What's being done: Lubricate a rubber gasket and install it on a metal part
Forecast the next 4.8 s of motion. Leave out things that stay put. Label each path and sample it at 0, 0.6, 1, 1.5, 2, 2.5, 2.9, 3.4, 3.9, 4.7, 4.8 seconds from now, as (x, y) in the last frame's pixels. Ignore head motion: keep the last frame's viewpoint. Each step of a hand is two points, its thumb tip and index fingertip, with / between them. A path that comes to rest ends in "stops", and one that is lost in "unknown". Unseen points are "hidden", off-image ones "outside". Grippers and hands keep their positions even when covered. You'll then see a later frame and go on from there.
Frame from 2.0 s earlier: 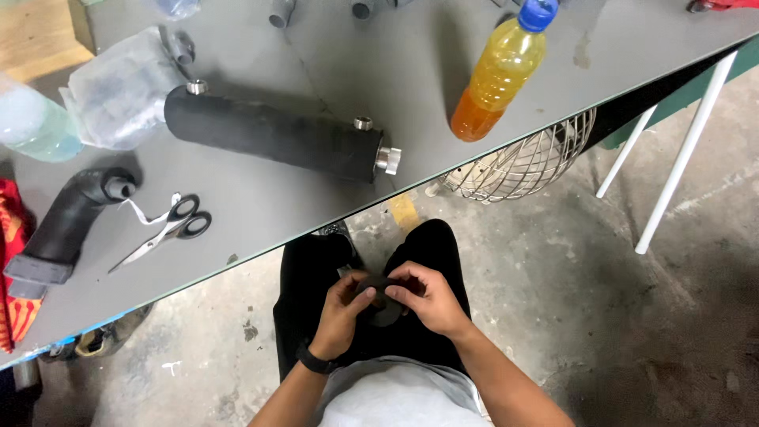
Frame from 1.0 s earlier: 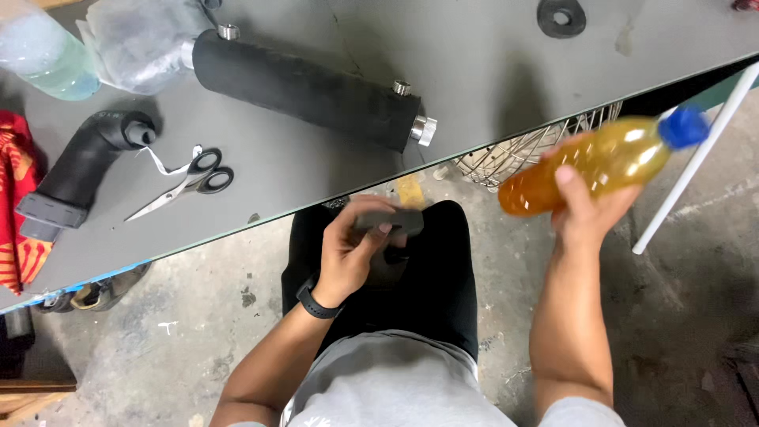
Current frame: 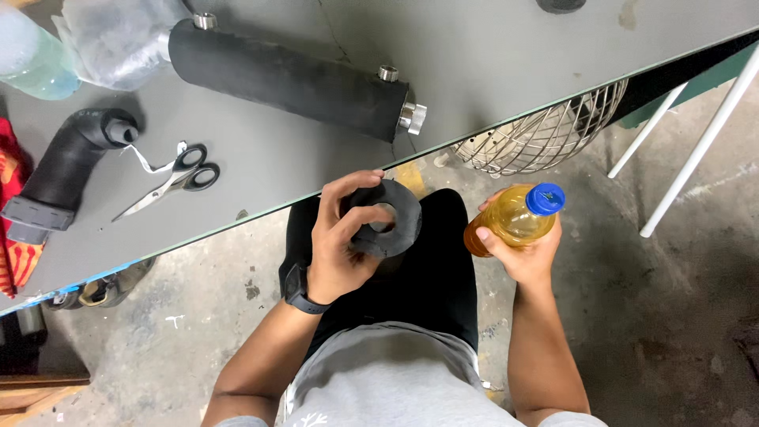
black rubber ring gasket: (383, 218) (397, 228) (399, 193) (416, 186) (409, 192) (415, 170) (410, 182) (386, 205) (413, 225) stops
blue-capped bottle of amber liquid: (512, 219) (449, 259) (442, 250) (460, 252) (499, 227) (505, 230) (502, 232) (496, 230) (517, 207) (568, 199) (567, 198)
left hand: (387, 217)/(392, 220) (418, 234)/(407, 226) (405, 214)/(384, 174) (410, 176)/(414, 188) (404, 171)/(411, 181) (399, 181)/(433, 175) (391, 198)/(428, 207) (388, 186)/(385, 191) (417, 213)/(426, 194) (411, 216)/(423, 189) (411, 216)/(423, 189)
right hand: (477, 226)/(513, 190) (428, 290)/(427, 239) (413, 275)/(427, 223) (426, 271)/(443, 221) (458, 247)/(500, 194) (462, 246)/(505, 195) (461, 250)/(500, 202) (465, 247)/(494, 201) (498, 203)/(517, 177) (537, 207)/(519, 168) (537, 209)/(517, 170)

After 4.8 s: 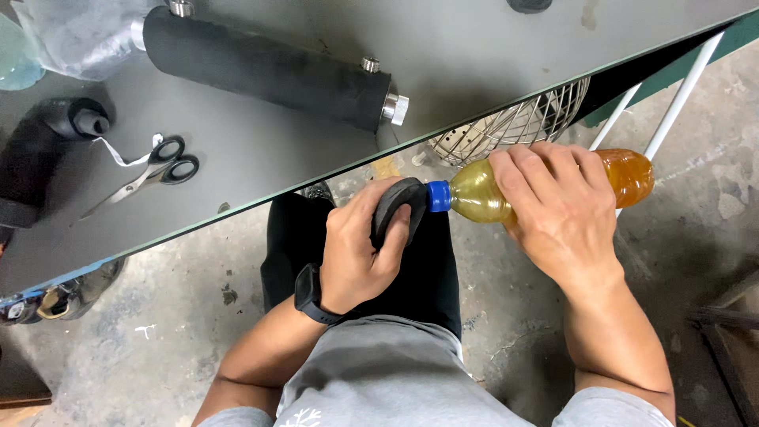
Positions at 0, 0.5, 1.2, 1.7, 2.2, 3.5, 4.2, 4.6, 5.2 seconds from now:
black rubber ring gasket: (398, 212) (398, 212) (395, 212) (388, 209) (387, 203) (389, 191) (380, 186) stops
blue-capped bottle of amber liquid: (541, 185) (540, 187) (538, 191) (527, 196) (514, 204) (509, 212) (500, 215) (503, 215) (521, 205)
left hand: (398, 201)/(410, 175) (403, 207)/(417, 186) (399, 207)/(411, 187) (395, 223)/(392, 200) (399, 207)/(398, 182) (393, 199)/(396, 193) (388, 189)/(391, 187) (396, 190)/(399, 191) (393, 187)/(395, 193)
right hand: (513, 196)/(495, 158) (513, 192)/(494, 154) (514, 199)/(490, 157) (500, 204)/(480, 158) (476, 198)/(482, 168) (488, 212)/(477, 174) (476, 224)/(467, 176) (480, 226)/(470, 176) (493, 222)/(482, 172)

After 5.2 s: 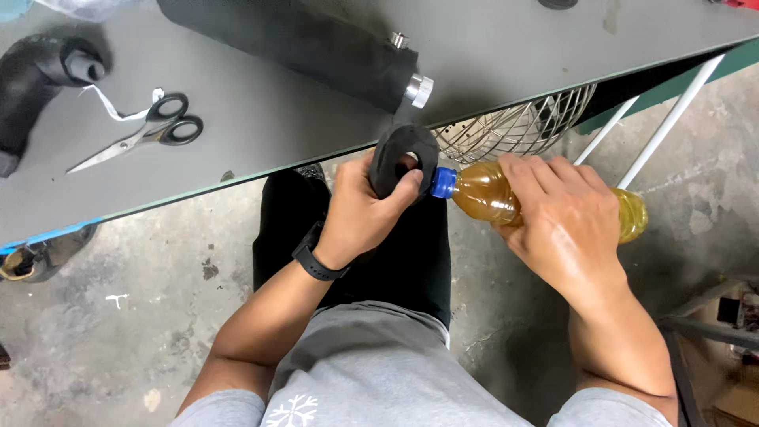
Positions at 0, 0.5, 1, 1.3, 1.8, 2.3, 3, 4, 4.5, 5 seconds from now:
blue-capped bottle of amber liquid: (540, 200) (540, 203) (535, 204) (538, 205) (527, 205) (520, 211) (556, 205) (549, 207) stops
right hand: (507, 215)/(504, 163) (512, 201)/(505, 163) (505, 219)/(501, 165) (512, 214)/(506, 165) (497, 218)/(501, 167) (485, 210)/(496, 175) (521, 214)/(520, 166) (509, 205)/(515, 168) (527, 218)/(518, 173) (513, 212)/(517, 169)

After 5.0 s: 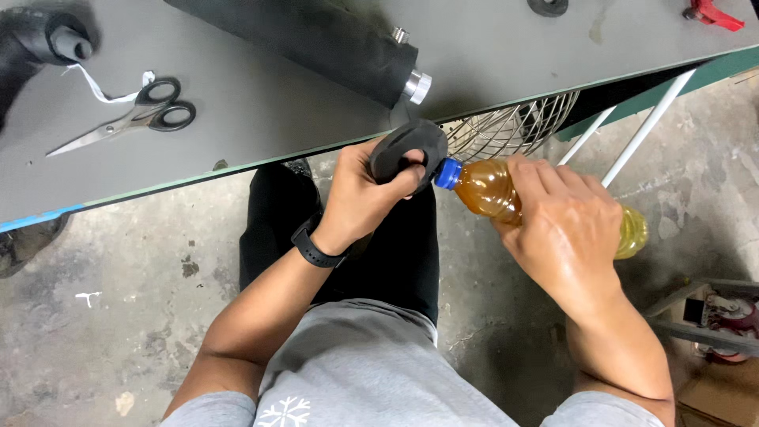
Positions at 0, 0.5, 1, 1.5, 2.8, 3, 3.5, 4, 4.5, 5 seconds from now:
black rubber ring gasket: (409, 157) (414, 160) (412, 158) (404, 165) (418, 173) (414, 173) (418, 176) (416, 176) (412, 174) (415, 184)
blue-capped bottle of amber liquid: (542, 205) (547, 205) (550, 205) (541, 204) (529, 221) stops
left hand: (420, 170)/(415, 172) (423, 170)/(411, 181) (421, 169)/(412, 174) (420, 164)/(413, 139) (395, 207)/(416, 192) (385, 203)/(414, 193) (397, 212)/(413, 197) (395, 210)/(413, 197) (391, 206)/(406, 195) (395, 214)/(414, 200)
right hand: (507, 209)/(512, 166) (525, 206)/(521, 164) (520, 200)/(524, 165) (514, 210)/(515, 164) (506, 231)/(503, 181) (506, 222)/(504, 182) (503, 221)/(506, 183) (493, 223)/(501, 183) (500, 232)/(499, 186) (499, 226)/(505, 185)

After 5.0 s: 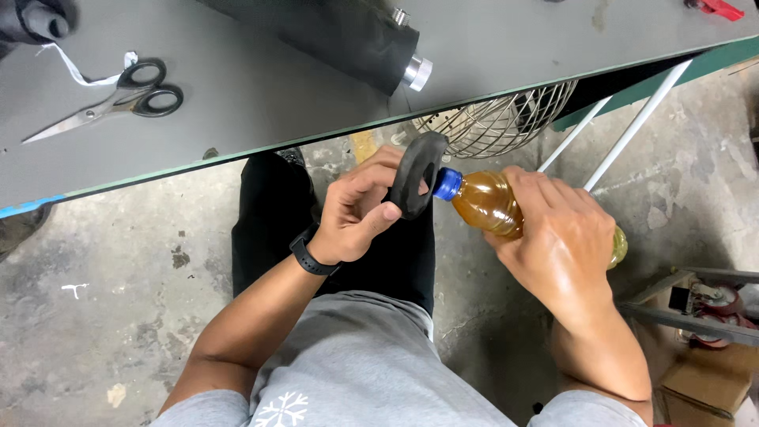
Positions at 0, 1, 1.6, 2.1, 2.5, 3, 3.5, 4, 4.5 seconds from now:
black rubber ring gasket: (419, 176) (411, 172) (411, 168) (412, 176) (410, 174) (411, 176) (410, 177) (423, 170) (443, 172)
left hand: (398, 207)/(417, 193) (377, 172)/(408, 179) (405, 219)/(410, 188) (395, 213)/(408, 192) (391, 207)/(402, 190) (393, 209)/(404, 191) (388, 199)/(405, 189) (384, 193)/(408, 177) (430, 220)/(433, 182)
right hand: (501, 219)/(508, 176) (509, 222)/(510, 177) (504, 224)/(505, 183) (503, 217)/(504, 180) (511, 223)/(504, 184) (506, 230)/(499, 190) (507, 223)/(504, 189) stops

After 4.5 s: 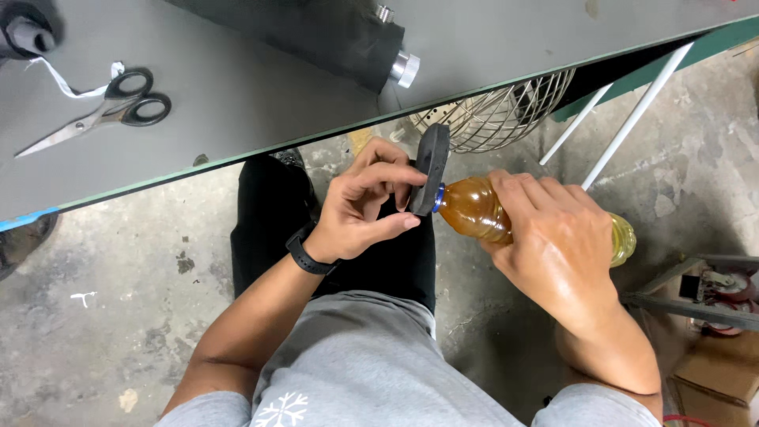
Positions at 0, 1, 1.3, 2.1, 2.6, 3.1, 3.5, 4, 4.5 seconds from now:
black rubber ring gasket: (429, 170) (413, 171) (416, 171) (407, 173) (405, 169) (406, 172) (408, 180) (405, 187) (354, 158)
blue-capped bottle of amber liquid: (528, 218) (528, 217) (529, 221) (534, 215) (528, 218) (534, 216) (539, 214) (557, 198) (612, 21)
left hand: (419, 219)/(420, 180) (392, 211)/(405, 184) (397, 206)/(404, 188) (374, 194)/(403, 172) (373, 188)/(402, 170) (374, 177)/(404, 167) (375, 178)/(408, 171) (367, 178)/(389, 192) (316, 164)/(348, 157)
right hand: (503, 222)/(495, 180) (505, 220)/(499, 177) (503, 224)/(498, 181) (506, 220)/(504, 178) (505, 224)/(499, 180) (506, 211)/(504, 180) (510, 208)/(507, 179) (540, 198)/(528, 156) (587, 1)/outside

